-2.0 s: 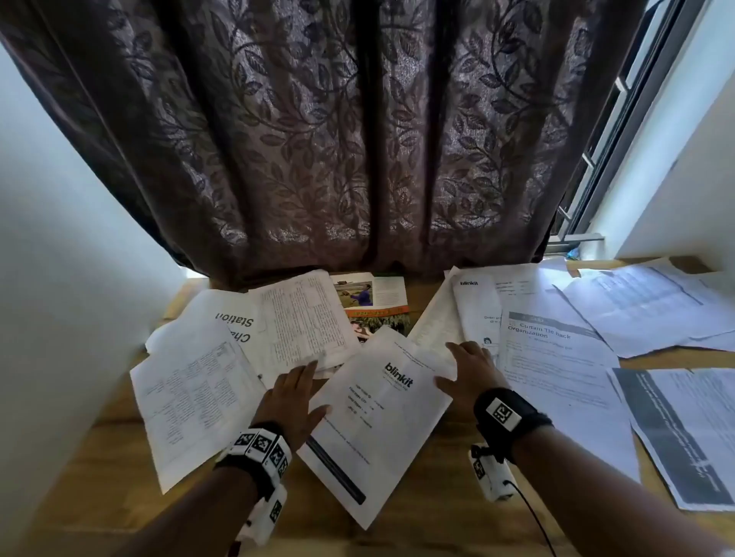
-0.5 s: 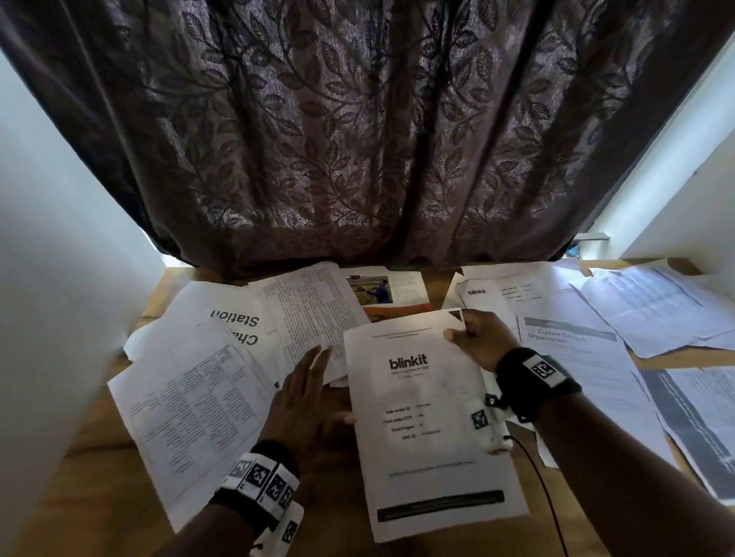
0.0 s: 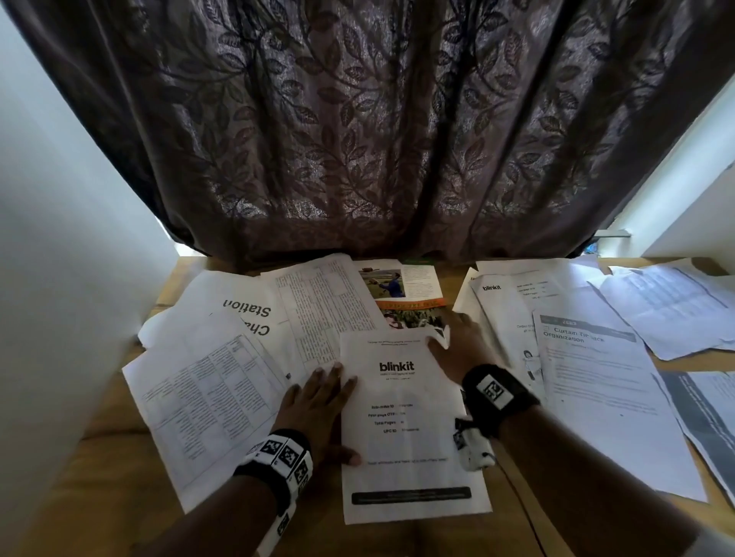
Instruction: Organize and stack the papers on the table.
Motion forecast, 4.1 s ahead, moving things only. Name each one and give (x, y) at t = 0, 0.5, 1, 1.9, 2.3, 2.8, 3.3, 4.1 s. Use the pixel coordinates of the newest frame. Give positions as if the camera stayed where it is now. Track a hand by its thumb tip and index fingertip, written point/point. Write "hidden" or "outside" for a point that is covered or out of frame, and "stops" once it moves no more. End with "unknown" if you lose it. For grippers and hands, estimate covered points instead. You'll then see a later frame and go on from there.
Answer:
left hand: (363, 462)/(353, 375) (361, 456)/(344, 368) (361, 455)/(344, 368) (436, 502)/(415, 390) (375, 504)/(358, 385) (369, 508)/(357, 386) (372, 509)/(359, 385) (334, 431)/(312, 372)
right hand: (427, 337)/(437, 310) (361, 369)/(377, 332) (342, 404)/(346, 364) (422, 421)/(443, 357) (418, 432)/(437, 357) (424, 509)/(408, 398) (360, 440)/(367, 360) (392, 383)/(411, 325)

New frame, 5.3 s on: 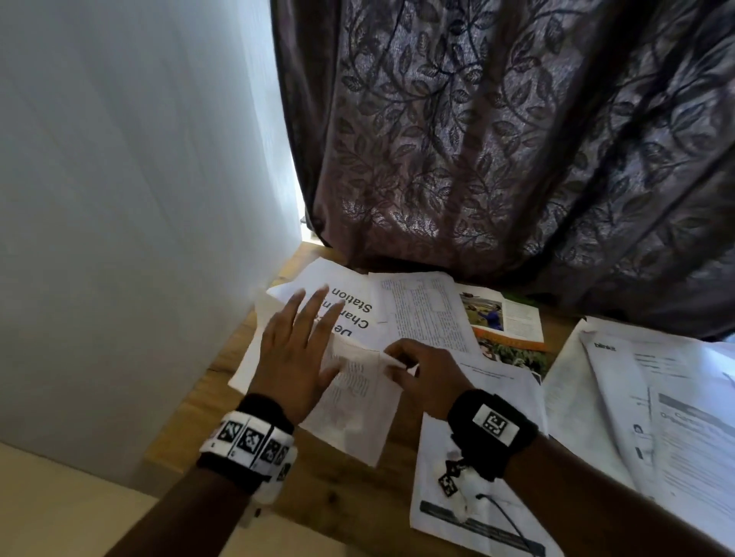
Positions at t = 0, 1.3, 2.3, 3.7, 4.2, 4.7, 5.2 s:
sheet with printed grid table: (333, 385) (492, 451) (484, 447) (493, 447) stops
left hand: (350, 360)/(337, 306) (436, 430)/(430, 400) (432, 448)/(431, 399) (484, 503)/(483, 410) (444, 534)/(441, 415) (431, 405)/(426, 381) (418, 366)/(364, 331)
right hand: (386, 369)/(382, 361) (543, 454)/(546, 449) (426, 408)/(423, 378) (510, 524)/(528, 420) stops

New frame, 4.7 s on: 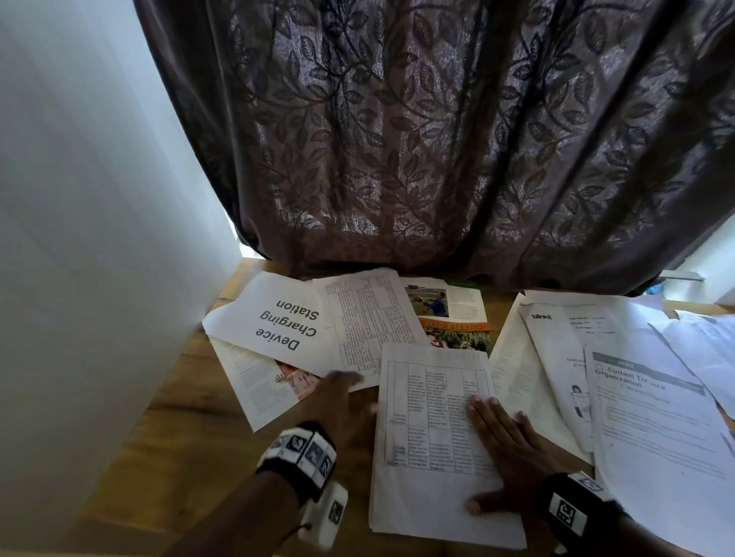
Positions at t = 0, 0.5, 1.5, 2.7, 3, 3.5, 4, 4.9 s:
sheet with dense sideways text table: (367, 319) (369, 317) (328, 341) (443, 419) (442, 431) stops
left hand: (377, 403)/(370, 381) (366, 366)/(308, 340) (287, 345)/(285, 346) (378, 422)/(376, 414) (383, 439)/(379, 429) (382, 430)/(380, 421) (386, 478)/(400, 398) (378, 485)/(397, 408)
right hand: (460, 508)/(474, 400) (461, 506)/(472, 401) (462, 485)/(485, 392) (487, 379)/(484, 371) (469, 375)/(475, 361) (483, 382)/(493, 356) (421, 400)/(431, 351) (421, 503)/(421, 400)

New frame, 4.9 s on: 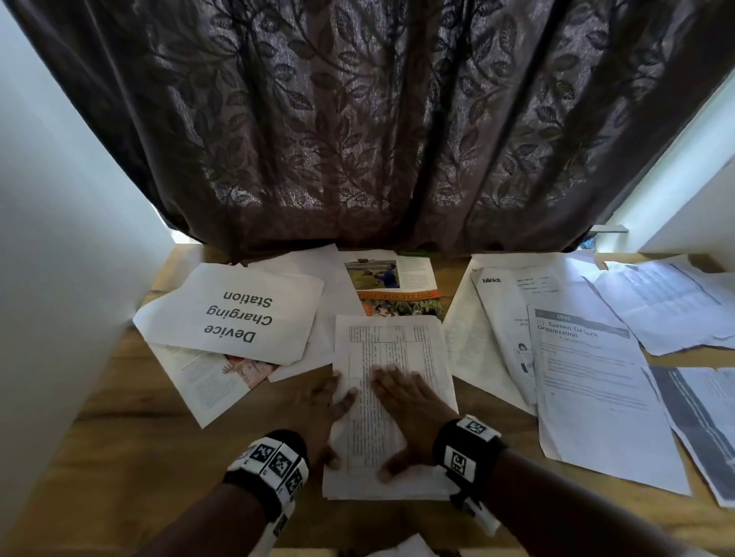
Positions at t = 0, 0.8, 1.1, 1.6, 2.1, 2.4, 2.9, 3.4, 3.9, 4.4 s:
Device Charging Station sign: (237, 312) (237, 312) (236, 314) (235, 308) (238, 298) (324, 307) (391, 376) (399, 401) (395, 398) (395, 395)
left hand: (337, 463)/(352, 385) (263, 359)/(269, 319) (229, 350)/(238, 314) (234, 345)/(233, 335) (217, 307)/(225, 295) (248, 305)/(266, 298) (330, 383)/(331, 362) (345, 397)/(354, 383) (358, 434)/(347, 374) (349, 435)/(353, 379)
right hand: (379, 474)/(375, 374) (433, 470)/(427, 363) (433, 472)/(425, 364) (431, 469)/(425, 366) (418, 460)/(424, 361) (423, 334)/(424, 331) (433, 379)/(432, 364) (441, 412)/(443, 408) (436, 411)/(439, 401) (346, 375)/(342, 351)

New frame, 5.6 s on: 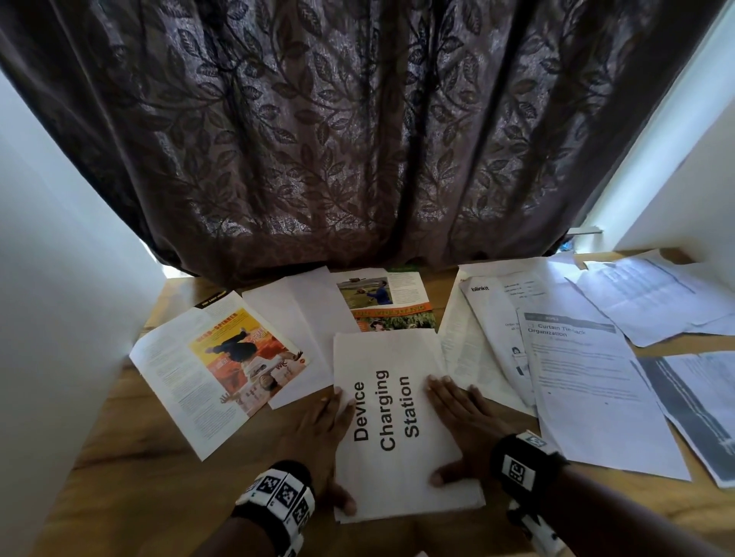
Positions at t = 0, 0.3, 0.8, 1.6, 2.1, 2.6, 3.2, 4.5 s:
Curtain Tie-back Organization sheet: (589, 385) (589, 385) (589, 385) (597, 390) (603, 387) (536, 375) (406, 419) (399, 413)
left hand: (359, 511)/(349, 397) (357, 509)/(351, 400) (416, 402)/(396, 362) (552, 372)/(516, 347) (564, 358)/(549, 352) (502, 362)/(499, 351) (350, 406)/(343, 401) (362, 467)/(347, 378)
right hand: (425, 480)/(430, 382) (429, 483)/(430, 383) (493, 419)/(506, 360) (642, 433)/(638, 381) (645, 429)/(639, 378) (582, 373)/(574, 360) (460, 408)/(458, 397) (399, 393)/(412, 334)

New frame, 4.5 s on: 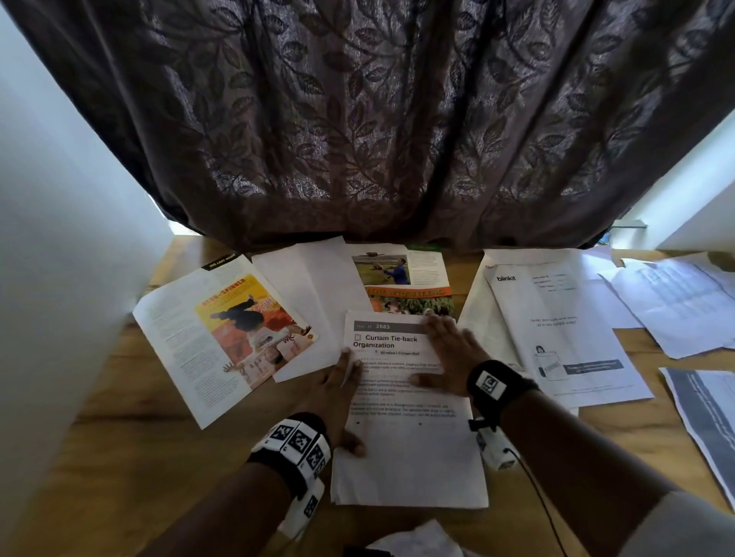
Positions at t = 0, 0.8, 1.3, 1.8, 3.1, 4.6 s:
blinkit sheet with shopping bag illustration: (558, 331) (558, 331) (558, 331) (558, 331) (522, 324) (403, 402)
left hand: (364, 452)/(355, 359) (395, 464)/(396, 362) (361, 478)/(354, 366) (377, 458)/(351, 351) (535, 336)/(536, 327) (367, 427)/(350, 369)
right hand: (408, 380)/(427, 318) (447, 473)/(453, 367) (444, 473)/(452, 367) (445, 469)/(451, 367) (627, 368)/(625, 346) (459, 417)/(470, 429)

